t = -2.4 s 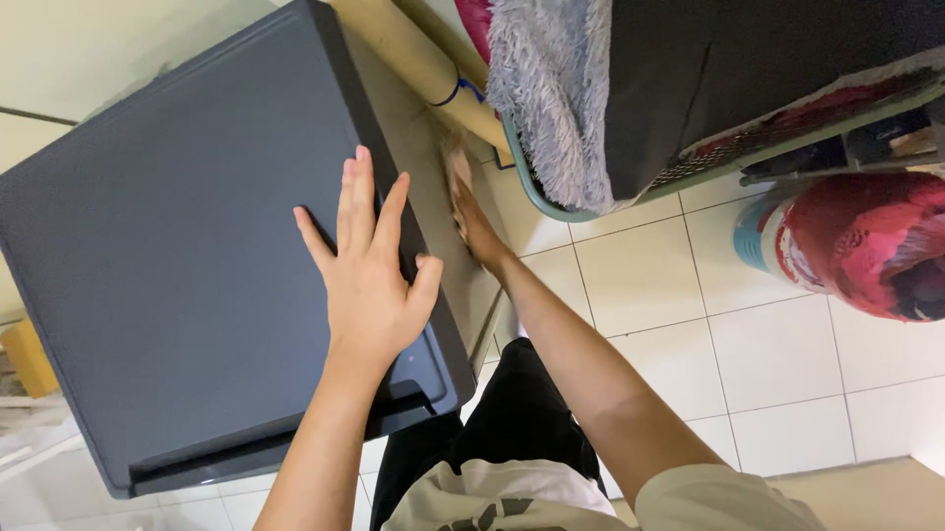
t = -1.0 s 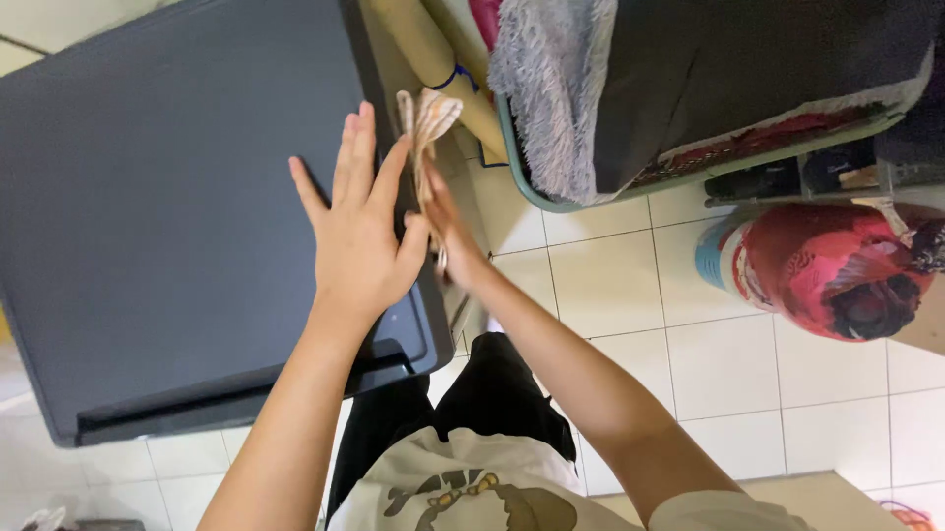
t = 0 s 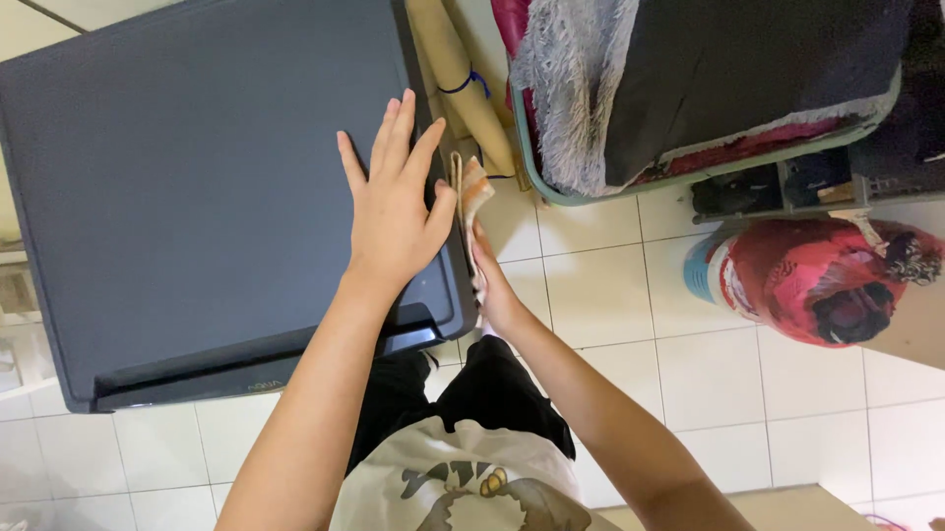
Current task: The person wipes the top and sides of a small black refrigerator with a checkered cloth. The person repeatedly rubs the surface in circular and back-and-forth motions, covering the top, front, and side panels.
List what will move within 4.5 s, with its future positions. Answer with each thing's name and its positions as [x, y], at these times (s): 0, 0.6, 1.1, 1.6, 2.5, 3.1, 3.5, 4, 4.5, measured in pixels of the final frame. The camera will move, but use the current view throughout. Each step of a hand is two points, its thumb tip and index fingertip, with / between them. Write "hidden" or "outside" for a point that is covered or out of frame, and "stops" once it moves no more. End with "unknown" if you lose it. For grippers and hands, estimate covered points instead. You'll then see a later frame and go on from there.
orange and white checkered cloth: [471, 209] [426, 184] [427, 242] [239, 339] [226, 329] [425, 268] [427, 318] [443, 320] [470, 306]
left hand: [442, 190]/[439, 124] [380, 273]/[364, 214] [278, 329]/[242, 264] [169, 333]/[163, 286] [77, 319]/[126, 280] [219, 335]/[177, 288] [242, 340]/[222, 292] [255, 333]/[230, 286] [251, 325]/[230, 279]
right hand: [476, 246]/[467, 215] [428, 236]/[414, 176] [394, 307]/[389, 244] [230, 407]/[197, 365] [199, 389]/[185, 339] [395, 320]/[411, 272] [384, 323]/[425, 303] [422, 347]/[476, 297] [460, 317]/[501, 281]

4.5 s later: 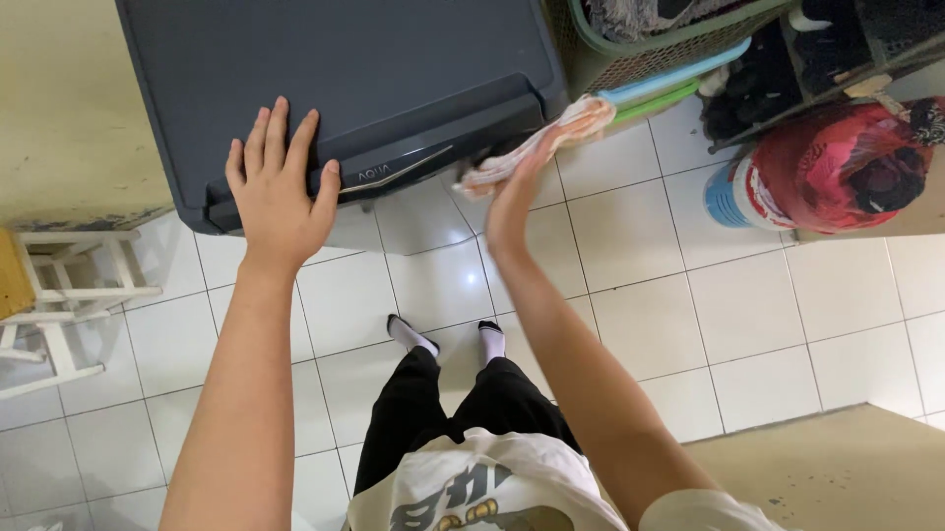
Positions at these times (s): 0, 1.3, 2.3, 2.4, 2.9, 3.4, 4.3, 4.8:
orange and white checkered cloth: [534, 148] [469, 183] [351, 250] [337, 256] [277, 256] [333, 253] [364, 256] [402, 233]
left hand: [337, 161]/[318, 114] [338, 162]/[313, 113] [307, 254]/[341, 240] [289, 236]/[326, 242] [214, 271]/[287, 219] [292, 251]/[309, 228] [305, 251]/[342, 227] [347, 217]/[398, 209]
right hand: [530, 150]/[560, 126] [424, 211]/[473, 180] [377, 279]/[335, 275] [375, 277]/[332, 265] [312, 145]/[294, 120] [303, 156]/[298, 122] [307, 177]/[290, 133] [330, 159]/[323, 157]

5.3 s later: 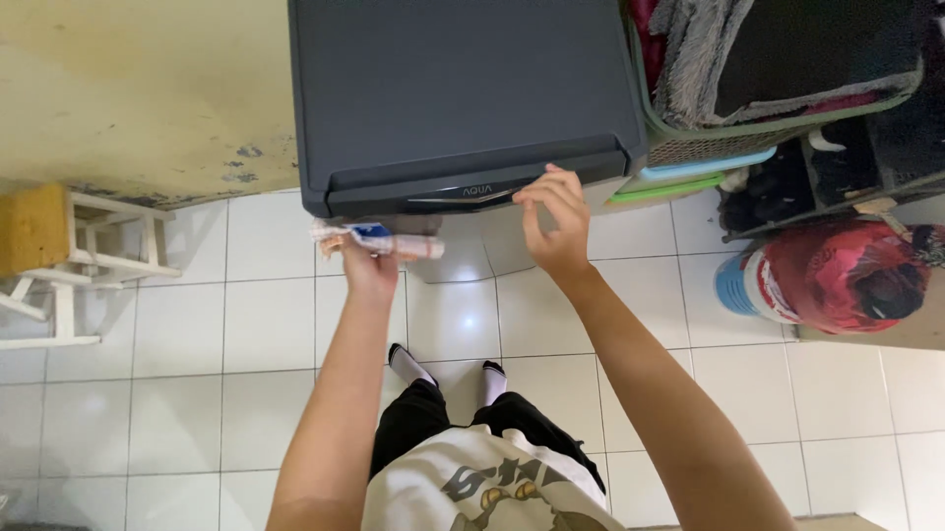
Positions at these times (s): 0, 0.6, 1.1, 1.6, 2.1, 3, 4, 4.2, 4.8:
orange and white checkered cloth: [378, 242] [540, 197] [515, 197] [377, 207] [540, 192] [409, 185] [608, 158] [602, 154] [595, 108]
left hand: [341, 227]/[356, 221] [498, 191]/[510, 195] [422, 237]/[429, 220] [303, 200]/[300, 187] [317, 149]/[317, 113] [344, 159]/[343, 121] [476, 140]/[454, 93] [487, 157]/[453, 94] [485, 159]/[454, 95]
right hand: [525, 192]/[513, 201] [563, 210]/[576, 180] [489, 186]/[534, 132] [320, 204]/[339, 150] [553, 146]/[586, 119] [368, 205]/[353, 151] [590, 167]/[578, 121] [589, 136]/[570, 106] [541, 154]/[569, 99]

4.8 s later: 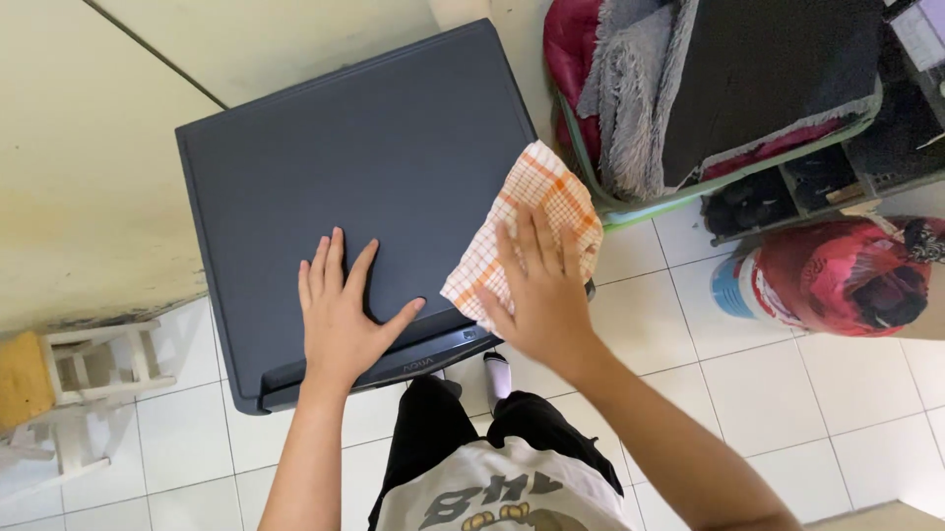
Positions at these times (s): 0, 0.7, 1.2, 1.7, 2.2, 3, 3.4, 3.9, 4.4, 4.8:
orange and white checkered cloth: [524, 233] [488, 194] [484, 203] [556, 290] [538, 234] [540, 217] [531, 200] [547, 221] [527, 202] [527, 243]
left hand: [421, 302]/[377, 243] [385, 281]/[368, 247] [393, 283]/[369, 250] [397, 287]/[368, 252] [402, 287]/[371, 251] [421, 297]/[368, 246] stops
right hand: [477, 290]/[496, 226] [444, 262]/[446, 203] [509, 255]/[464, 243] [520, 311]/[554, 320] [516, 243]/[516, 196] [540, 204]/[551, 150] [529, 185]/[545, 137] [537, 202]/[549, 159] [510, 200]/[524, 147] [481, 280]/[478, 225]

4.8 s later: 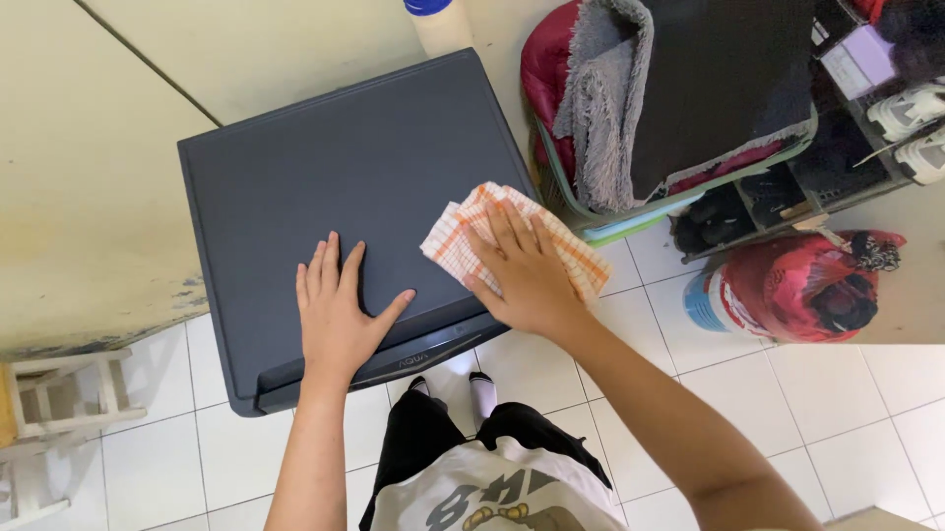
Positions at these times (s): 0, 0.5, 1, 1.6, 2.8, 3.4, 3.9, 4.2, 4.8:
orange and white checkered cloth: [511, 245] [483, 207] [476, 224] [467, 251] [439, 274] [446, 257] [460, 206] [471, 247] [452, 269]
left hand: [412, 293]/[363, 247] [382, 278]/[362, 248] [374, 280]/[363, 248] [343, 274]/[353, 246] [344, 271]/[348, 249] [348, 272]/[348, 252] [354, 271]/[350, 253] [357, 274]/[351, 255] [361, 281]/[345, 252]
right hand: [469, 281]/[465, 229] [442, 240]/[433, 195] [445, 253]/[426, 216] [437, 286]/[409, 246] [414, 327]/[383, 295] [414, 303]/[386, 266] [425, 240]/[407, 199] [443, 285]/[426, 247] [421, 310]/[399, 269]

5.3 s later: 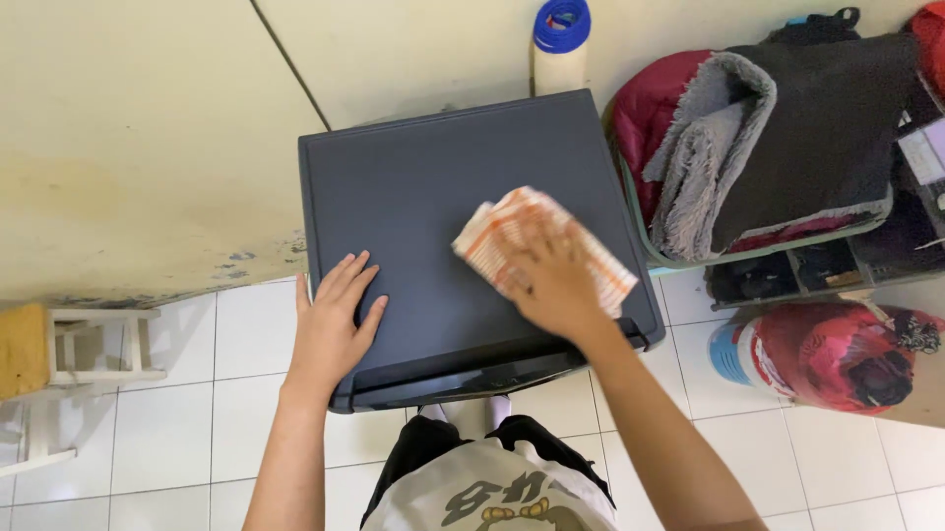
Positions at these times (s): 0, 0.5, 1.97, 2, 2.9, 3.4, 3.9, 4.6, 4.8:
orange and white checkered cloth: [542, 254] [586, 234] [537, 196] [530, 194] [412, 227] [433, 270] [360, 347] [367, 314] [479, 280]
left hand: [384, 298]/[378, 270] [358, 280]/[358, 259] [300, 278]/[340, 250] [297, 279]/[340, 250] [213, 328]/[263, 249] [212, 365]/[286, 306] [203, 360]/[280, 303] [227, 331]/[283, 298] [262, 310]/[292, 286]
right hand: [506, 285]/[502, 249] [547, 252]/[547, 210] [498, 222]/[492, 191] [491, 216]/[487, 187] [379, 276]/[382, 256] [412, 311]/[393, 282] [335, 394]/[330, 386] [336, 354]/[318, 323] [453, 311]/[440, 276]

